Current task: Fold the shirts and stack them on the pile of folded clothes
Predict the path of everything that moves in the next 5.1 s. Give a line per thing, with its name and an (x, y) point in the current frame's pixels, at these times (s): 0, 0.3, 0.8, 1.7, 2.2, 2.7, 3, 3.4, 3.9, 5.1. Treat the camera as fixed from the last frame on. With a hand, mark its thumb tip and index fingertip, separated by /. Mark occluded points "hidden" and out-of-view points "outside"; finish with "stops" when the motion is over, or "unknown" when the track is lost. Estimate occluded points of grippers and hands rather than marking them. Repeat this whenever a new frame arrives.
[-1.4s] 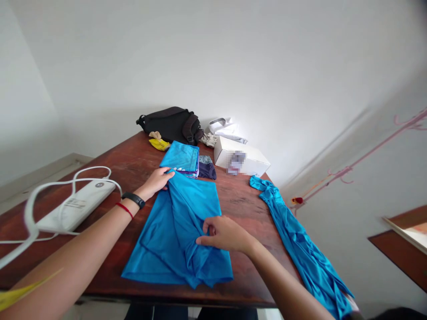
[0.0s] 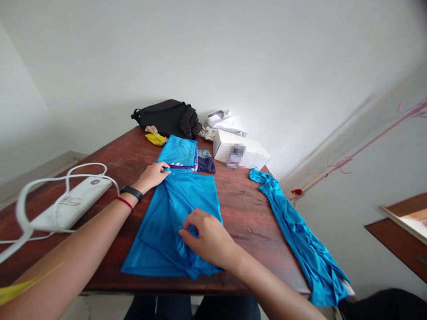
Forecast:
blue sleeveless jersey with white print: (179, 220) (185, 212) (180, 218) (191, 231) (235, 251) (226, 250) (228, 249) (226, 250) (227, 251) (223, 249)
left hand: (169, 172)/(169, 169) (169, 171)/(169, 170) (169, 170)/(167, 168) (182, 180)/(180, 169) (216, 292)/(233, 255) (189, 263)/(215, 257) (188, 252)/(200, 239) (177, 221)/(175, 215) (190, 216)/(185, 212) (189, 210)/(183, 213)
right hand: (180, 233)/(182, 234) (149, 245)/(151, 244) (143, 278)/(138, 254) (215, 222)/(219, 204) (255, 264)/(255, 250) (243, 202)/(241, 194) (240, 201)/(239, 197) (248, 198)/(247, 199) (249, 200)/(246, 194) (244, 198)/(243, 194)

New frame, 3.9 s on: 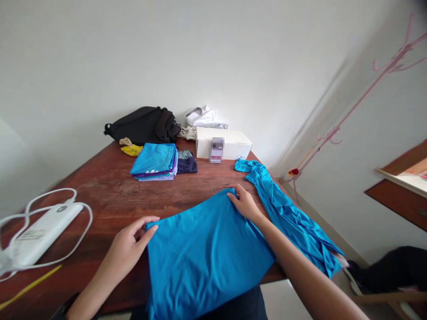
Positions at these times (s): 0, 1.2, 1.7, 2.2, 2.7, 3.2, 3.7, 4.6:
blue sleeveless jersey with white print: (207, 252) (207, 249) (207, 248) (206, 244) (201, 227) (191, 214) (194, 213) (197, 212)
left hand: (160, 225)/(160, 221) (163, 218)/(160, 222) (170, 217)/(155, 227) (165, 221)/(159, 226) (163, 209)/(169, 200) (162, 208)/(165, 206) (178, 243)/(187, 209) (175, 218)/(183, 208)
right hand: (229, 194)/(227, 188) (228, 192)/(228, 189) (226, 197)/(228, 195) (226, 193)/(225, 189) (214, 175)/(212, 170) (190, 179)/(189, 168) unknown

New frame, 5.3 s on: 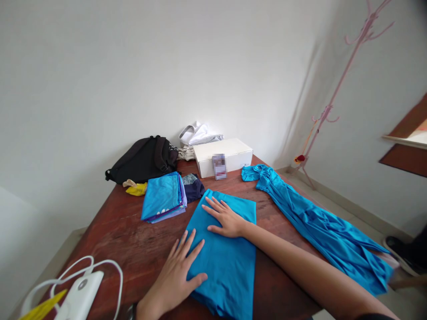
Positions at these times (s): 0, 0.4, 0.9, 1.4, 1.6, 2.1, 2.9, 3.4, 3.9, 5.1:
blue sleeveless jersey with white print: (222, 247) (218, 254) (221, 245) (218, 247) (218, 247) (219, 247) (245, 303) (250, 280) (244, 257) (242, 257)
left hand: (203, 274)/(205, 240) (202, 297)/(202, 243) (201, 293)/(202, 244) (177, 279)/(181, 238) (185, 264)/(186, 237) (191, 266)/(190, 238) outside (207, 270)/(208, 262) (216, 226)/(215, 224) (243, 259)/(246, 237)
right hand: (209, 231)/(203, 207) (216, 253)/(205, 235) outside/(216, 287) outside/(216, 295) outside/(216, 295) outside/(219, 299) outside (290, 274)/(274, 265) (264, 232)/(274, 240) (249, 258)/(243, 235)

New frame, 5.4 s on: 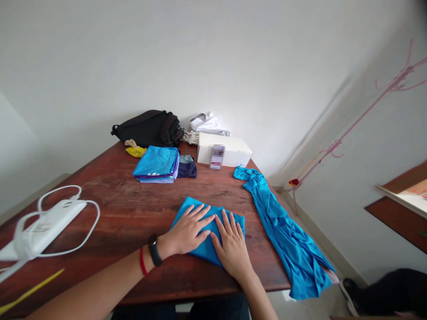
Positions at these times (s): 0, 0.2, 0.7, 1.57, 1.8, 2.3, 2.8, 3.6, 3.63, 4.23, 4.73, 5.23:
blue sleeveless jersey with white print: (209, 231) (208, 232) (207, 238) (208, 230) (209, 232) (209, 223) (186, 197) (155, 156) (154, 156) (154, 160) (155, 159) (156, 163)
left hand: (209, 233)/(216, 217) (209, 234)/(216, 218) (205, 229)/(209, 213) (192, 209)/(195, 193) (192, 209)/(195, 194) (186, 191)/(192, 188) (174, 181)/(195, 192) (148, 163)/(149, 152) (148, 162)/(149, 152) (145, 163)/(145, 157) (154, 155)/(152, 147) (165, 151)/(167, 147)
right hand: (213, 234)/(215, 216) (212, 234)/(215, 216) (213, 230)/(216, 215) (206, 215)/(204, 215) (207, 214)/(197, 208) (209, 200)/(200, 189) (195, 167)/(192, 159) (167, 155)/(174, 148) (166, 154)/(174, 148) (163, 162)/(169, 152) stops

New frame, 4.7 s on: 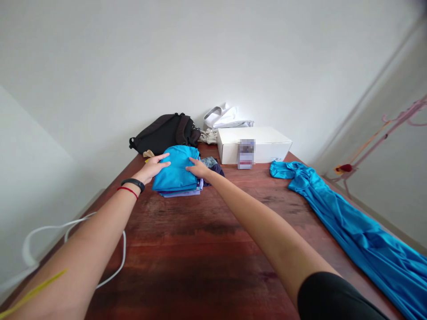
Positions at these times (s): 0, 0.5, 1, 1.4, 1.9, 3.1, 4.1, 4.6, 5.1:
left hand: (174, 163)/(170, 154) (185, 157)/(186, 151) (194, 164)/(193, 155) (196, 165)/(193, 157) (199, 165)/(193, 154) (193, 157)/(191, 153) (187, 168)/(182, 157) (192, 175)/(190, 165) (222, 187)/(217, 175)
right hand: (186, 168)/(189, 159) (187, 168)/(189, 161) (180, 188)/(186, 170) (182, 194)/(187, 171) (185, 192)/(188, 172) (186, 188)/(189, 170) (184, 193)/(187, 169) (214, 224)/(211, 196) (228, 226)/(219, 221)

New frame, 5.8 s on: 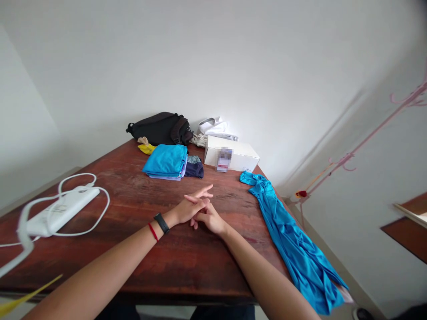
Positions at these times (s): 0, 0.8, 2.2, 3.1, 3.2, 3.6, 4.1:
left hand: (208, 201)/(211, 185) (212, 200)/(208, 179) (220, 221)/(224, 191) (220, 212)/(227, 203) (219, 212)/(226, 203) (219, 212)/(225, 204) (216, 210)/(221, 191)
right hand: (193, 217)/(185, 196) (199, 199)/(201, 181) (203, 196)/(196, 192) (202, 198)/(198, 201) (202, 198)/(198, 203) (203, 196)/(201, 206) (207, 192)/(204, 196)

